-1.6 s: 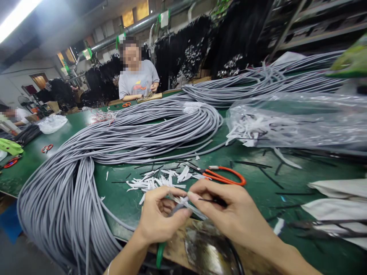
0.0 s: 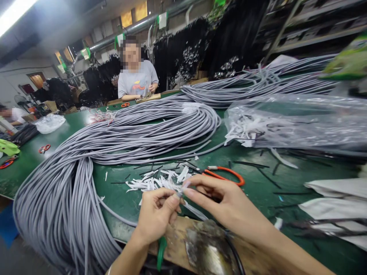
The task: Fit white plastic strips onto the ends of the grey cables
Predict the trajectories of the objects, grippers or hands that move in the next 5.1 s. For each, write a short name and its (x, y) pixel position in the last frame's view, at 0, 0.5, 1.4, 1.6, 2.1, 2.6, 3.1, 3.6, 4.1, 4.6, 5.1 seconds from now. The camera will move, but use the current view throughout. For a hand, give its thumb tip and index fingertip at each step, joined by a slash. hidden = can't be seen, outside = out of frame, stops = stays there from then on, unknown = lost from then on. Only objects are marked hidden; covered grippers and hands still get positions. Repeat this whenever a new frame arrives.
grey cable: (177, 199) (177, 197) (174, 209) (177, 212) (174, 200) (176, 203) (182, 212) (176, 202) (178, 202) (176, 196) (165, 197)
thin black pick tool: (208, 195) (207, 197) (208, 201) (212, 197) (208, 196) (208, 198) (210, 199) (210, 195) (209, 194) (210, 196) (196, 193)
left hand: (184, 194)/(182, 204) (186, 194)/(182, 200) (190, 205)/(191, 211) (192, 202)/(186, 226) (184, 193)/(183, 212) (188, 198)/(186, 219) (185, 194)/(185, 228) (185, 196)/(183, 213) (188, 202)/(188, 209) (181, 194)/(185, 199) (172, 192)/(177, 191)
right hand: (184, 189)/(183, 193) (187, 191)/(182, 196) (189, 195)/(183, 200) (188, 192)/(183, 197) (185, 188)/(182, 188) (185, 191)/(191, 205) (185, 191)/(209, 210) (182, 184)/(199, 203) (184, 188)/(204, 204) (180, 183)/(195, 208) (181, 189)/(200, 216)

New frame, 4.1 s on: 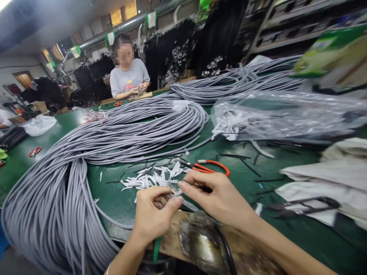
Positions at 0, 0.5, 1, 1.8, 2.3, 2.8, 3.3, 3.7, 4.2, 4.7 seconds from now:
grey cable: (171, 197) (169, 191) (159, 192) (172, 196) (167, 195) (171, 196) (172, 198) (172, 195) (172, 195) (168, 190)
thin black pick tool: (200, 186) (200, 189) (188, 187) (198, 184) (200, 183) (200, 190) (197, 188) (201, 186) (202, 187) (196, 192)
left hand: (181, 196)/(181, 203) (174, 189)/(178, 193) (165, 188)/(170, 186) (177, 193)/(182, 212) (173, 195)/(177, 181) (175, 192)/(183, 195) (184, 195)/(182, 197) (178, 196)/(180, 195) (179, 196)/(179, 196) (173, 192)/(173, 191)
right hand: (177, 182)/(195, 197) (172, 178)/(187, 201) (173, 184)/(192, 208) (174, 174)/(193, 195) (175, 176)/(184, 193) (175, 186)/(173, 190) (173, 183)/(187, 200) (177, 179)/(178, 186) (176, 182)/(174, 183) (180, 187)/(168, 177)

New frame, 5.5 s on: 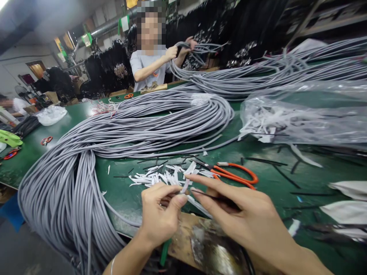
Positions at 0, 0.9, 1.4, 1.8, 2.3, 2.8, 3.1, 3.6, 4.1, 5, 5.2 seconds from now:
grey cable: (181, 192) (177, 194) (186, 197) (182, 193) (185, 199) (175, 191) (183, 201) (184, 199) (182, 193) (183, 193) (176, 189)
thin black pick tool: (217, 199) (219, 195) (219, 192) (219, 194) (217, 187) (220, 193) (217, 189) (203, 183) (213, 193) (211, 184) (214, 206)
left hand: (185, 192)/(190, 195) (184, 193)/(186, 192) (191, 199)/(194, 199) (182, 193)/(191, 193) (192, 197)/(198, 204) (182, 190)/(188, 189) (191, 199)/(199, 197) (195, 199)/(199, 200) (185, 194)/(191, 194) (190, 189)/(187, 192) (188, 181)/(183, 188)
right hand: (196, 191)/(180, 178) (195, 187)/(183, 183) (192, 184)/(189, 188) (196, 184)/(199, 194) (189, 177)/(196, 195) (193, 185)/(187, 191) (187, 178)/(208, 200) (190, 183)/(205, 199) (188, 187)/(194, 200) (194, 184)/(214, 201) (192, 195)/(194, 208)

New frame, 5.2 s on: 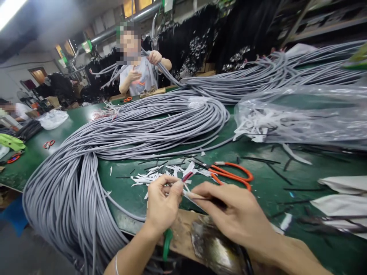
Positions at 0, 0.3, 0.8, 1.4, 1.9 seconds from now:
thin black pick tool: (210, 200) (208, 199) (209, 187) (211, 188) (216, 177)
left hand: (186, 179)/(182, 186) (179, 178)/(180, 180) (185, 184)/(179, 173) (190, 187)/(192, 179) (186, 186)/(191, 181)
right hand: (190, 191)/(192, 204) (196, 186)/(192, 199) (185, 180)/(185, 186) (194, 186)/(193, 196) (201, 175)/(205, 185)

